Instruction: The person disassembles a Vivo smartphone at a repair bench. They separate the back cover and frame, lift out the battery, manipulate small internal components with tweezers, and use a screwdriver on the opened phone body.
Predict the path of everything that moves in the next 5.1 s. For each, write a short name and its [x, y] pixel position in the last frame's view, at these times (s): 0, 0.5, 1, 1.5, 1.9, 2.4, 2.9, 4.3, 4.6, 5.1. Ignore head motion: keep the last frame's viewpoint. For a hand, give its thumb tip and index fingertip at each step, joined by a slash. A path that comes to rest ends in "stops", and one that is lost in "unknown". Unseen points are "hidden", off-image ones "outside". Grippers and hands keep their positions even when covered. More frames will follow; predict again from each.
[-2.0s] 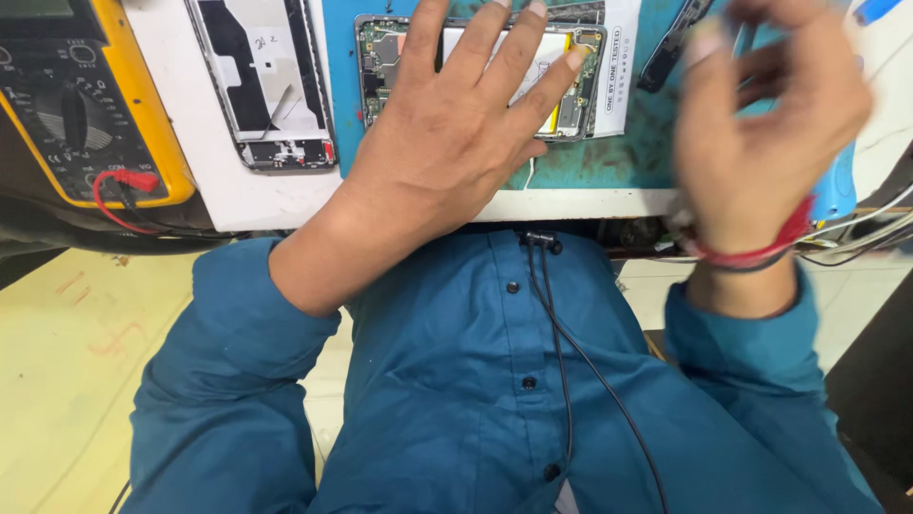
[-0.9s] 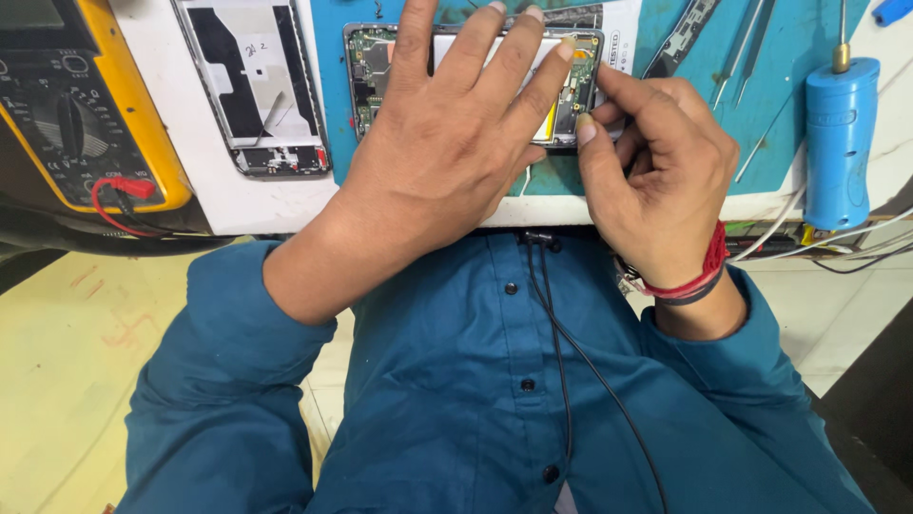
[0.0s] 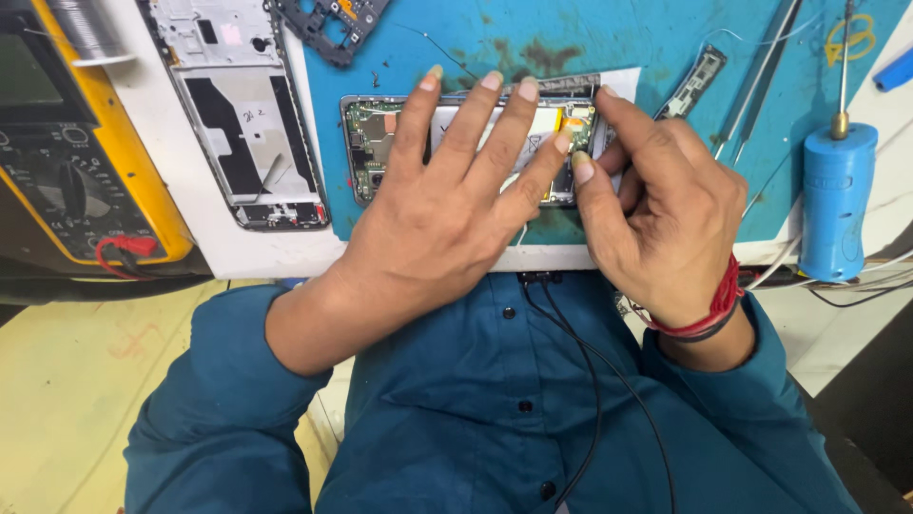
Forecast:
opened Vivo phone body with white battery: [468, 151] [436, 118] [430, 156] [511, 227] [556, 229] [558, 251] [510, 273] [549, 453] stops
small black phone speaker module: [689, 89] [689, 89] [689, 89] hidden hidden hidden hidden [654, 350] [646, 384] [625, 340]
thin white antenna wire: [756, 40] [756, 40] hidden hidden hidden hidden hidden outside outside [663, 487]
left hand: [510, 194]/[546, 133] [498, 193]/[519, 133] [475, 210]/[498, 160] [561, 268]/[608, 198] [600, 272]/[653, 196] [606, 295]/[643, 217] [562, 317]/[621, 246] outside outside [622, 503]/outside
right hand: [588, 156]/[607, 106] [573, 133]/[587, 107] [574, 130]/[588, 128] [690, 155]/[695, 171] [741, 145]/[762, 166] [758, 154]/[774, 181] [700, 190]/[742, 205] [703, 429]/[739, 459] [669, 419]/[775, 447] [680, 493]/[722, 506]

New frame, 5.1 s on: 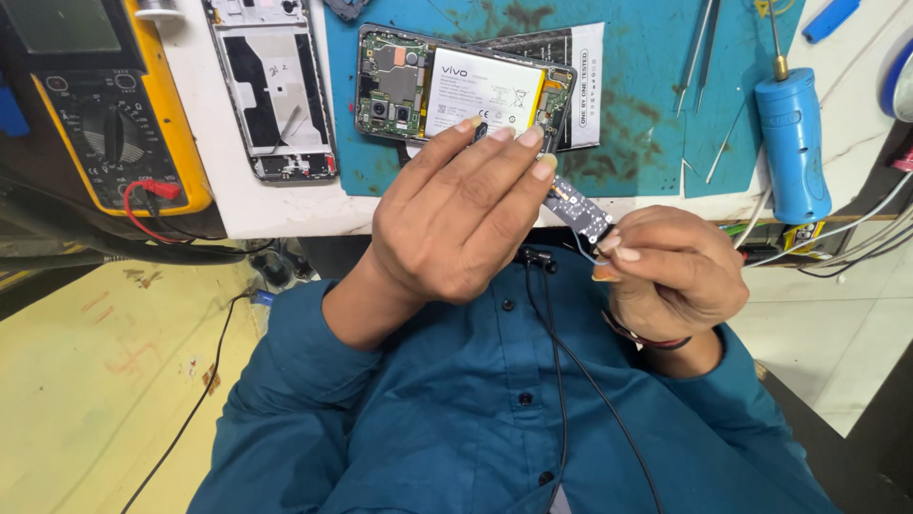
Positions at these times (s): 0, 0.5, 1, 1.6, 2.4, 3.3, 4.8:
opened Vivo phone body with white battery: [464, 91] [464, 91] [464, 91] [464, 91] [434, 72] [412, 110] [395, 146]
small black phone speaker module: [576, 210] [569, 228] [581, 229] [564, 228] [558, 75] [466, 174] [443, 184]
thin white antenna wire: [588, 254] [722, 252] [730, 228] hidden hidden [669, 137] [669, 137]
left hand: [532, 184]/[543, 156] [535, 245]/[552, 223] [545, 248]/[561, 229] [549, 242]/[558, 220] [447, 137]/[409, 118] [431, 190]/[441, 171] [411, 199]/[420, 187]
right hand: [601, 258]/[628, 250] [659, 210]/[722, 190] [665, 188]/[720, 173] [610, 218]/[628, 185] [576, 76]/[574, 78] [487, 193]/[486, 168] [473, 193]/[450, 178]

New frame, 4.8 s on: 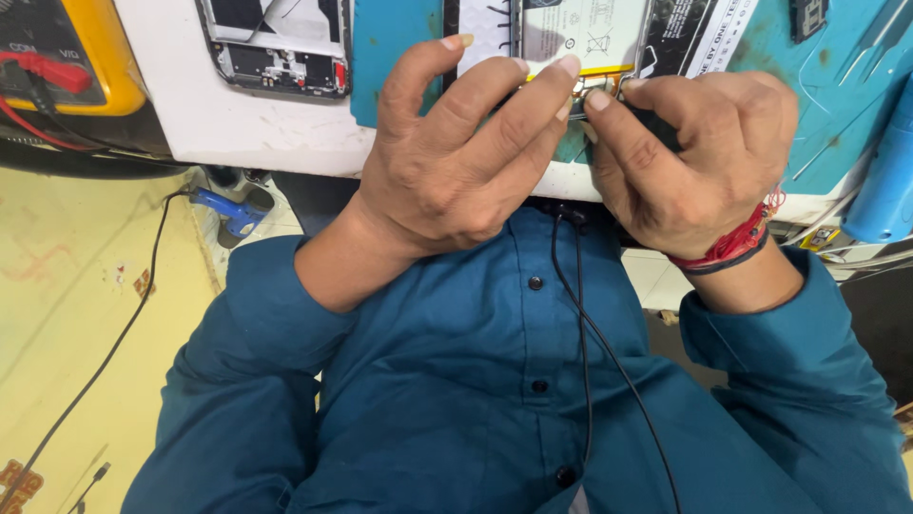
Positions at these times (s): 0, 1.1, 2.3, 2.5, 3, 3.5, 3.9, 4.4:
opened Vivo phone body with white battery: [579, 11] [544, 42] [583, 27] [584, 29] [592, 29] [591, 34] [590, 37] [586, 56]
small black phone speaker module: [578, 107] [543, 119] [570, 121] [571, 124] [577, 124] [577, 126] [577, 128] [568, 125]
left hand: [522, 124]/[541, 104] [493, 147]/[503, 122] [517, 150]/[526, 120] [518, 150]/[523, 125] [524, 147]/[528, 119] [526, 152]/[533, 120] [525, 149]/[529, 121] [514, 166]/[533, 140]
right hand: [608, 131]/[592, 98] [585, 145]/[568, 119] [612, 141]/[593, 118] [614, 144]/[597, 117] [623, 143]/[602, 120] [622, 145]/[600, 123] [620, 151]/[602, 124] [610, 153]/[600, 138]

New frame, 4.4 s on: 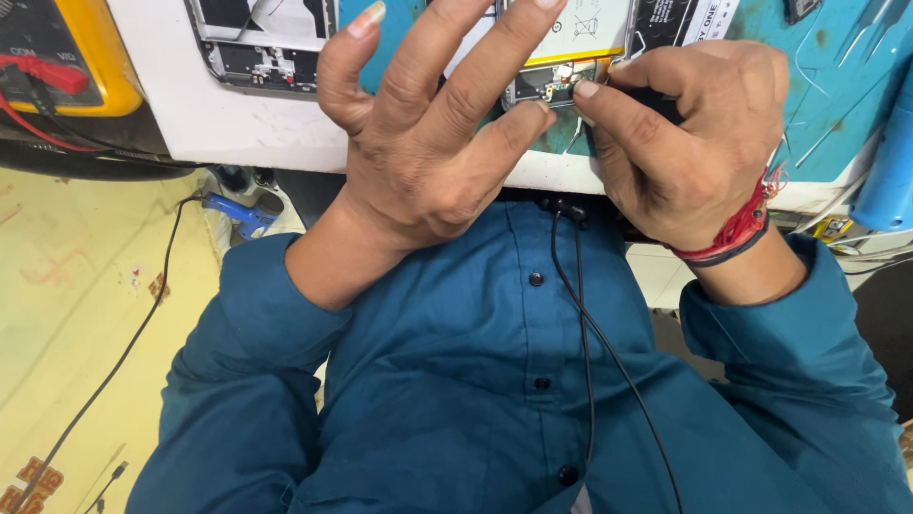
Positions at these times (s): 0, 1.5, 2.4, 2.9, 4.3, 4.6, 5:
opened Vivo phone body with white battery: [571, 9] [558, 39] [566, 33] [564, 21] [519, 122] [513, 124] [511, 129]
small black phone speaker module: [558, 86] [541, 103] [565, 106] [572, 110] [526, 168] [510, 188] [511, 184]
left hand: [504, 130]/[523, 104] [487, 147]/[487, 124] [494, 145]/[514, 115] [503, 143]/[535, 104] [438, 213]/[452, 178] [458, 216]/[463, 174] [461, 210]/[474, 171]
right hand: [603, 116]/[590, 98] [618, 140]/[564, 132] [625, 141]/[600, 104] [618, 139]/[607, 110] [603, 186]/[607, 169] [548, 203]/[543, 196] [572, 196]/[553, 188]

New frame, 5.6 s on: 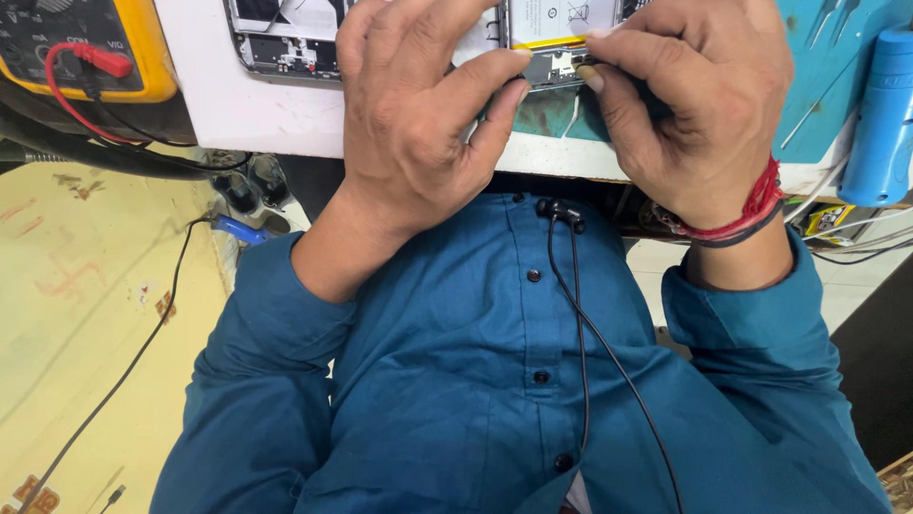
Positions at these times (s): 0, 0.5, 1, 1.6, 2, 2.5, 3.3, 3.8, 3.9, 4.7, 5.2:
opened Vivo phone body with white battery: [562, 6] [564, 9] [561, 12] [555, 20] [551, 29] [548, 23] outside [545, 1] [542, 1] stops
small black phone speaker module: [561, 64] [562, 70] [559, 71] [555, 75] [552, 78] [547, 78] [559, 63] [553, 61] [550, 61] [543, 61] [541, 67]
left hand: [511, 91]/[514, 57] [515, 93]/[504, 68] [499, 121]/[513, 65] [498, 119]/[521, 61] [481, 111]/[514, 61] [476, 114]/[506, 66] [473, 103]/[501, 63] [471, 100]/[500, 57] [469, 101]/[498, 59] [468, 93]/[490, 65] [466, 113]/[483, 61]
right hand: [628, 88]/[621, 64] [623, 89]/[624, 66] [621, 98]/[614, 74] [621, 110]/[610, 83] [620, 119]/[607, 93] [614, 122]/[600, 92] [589, 121]/[588, 77] [573, 131]/[585, 76] [565, 132]/[571, 76] [537, 145]/[552, 93] [548, 155]/[559, 103]

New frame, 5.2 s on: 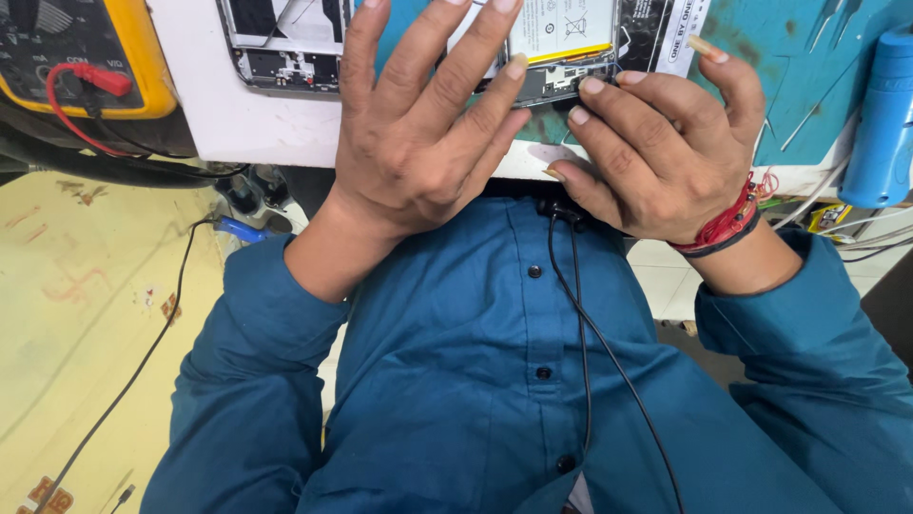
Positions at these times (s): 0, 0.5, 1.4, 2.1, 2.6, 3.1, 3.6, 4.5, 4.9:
opened Vivo phone body with white battery: [561, 7] [562, 7] [554, 14] [547, 10] [541, 15] [547, 12] [550, 7] [552, 3] outside
small black phone speaker module: [564, 77] [566, 78] [564, 83] [582, 74] [603, 70] [594, 73] [587, 73] [573, 74] [565, 59]
left hand: [487, 127]/[505, 74] [492, 130]/[515, 59] [490, 130]/[522, 71] [504, 123]/[538, 63] [511, 121]/[550, 60] [515, 115]/[576, 57] [512, 112]/[573, 70] [499, 143]/[516, 72] [495, 110]/[522, 65]
right hand: [570, 166]/[582, 114] [573, 165]/[583, 113] [568, 178]/[596, 90] [570, 176]/[598, 80] [582, 177]/[615, 83] [589, 162]/[620, 80] [591, 156]/[624, 79] [574, 150]/[614, 78] [567, 134]/[605, 62]

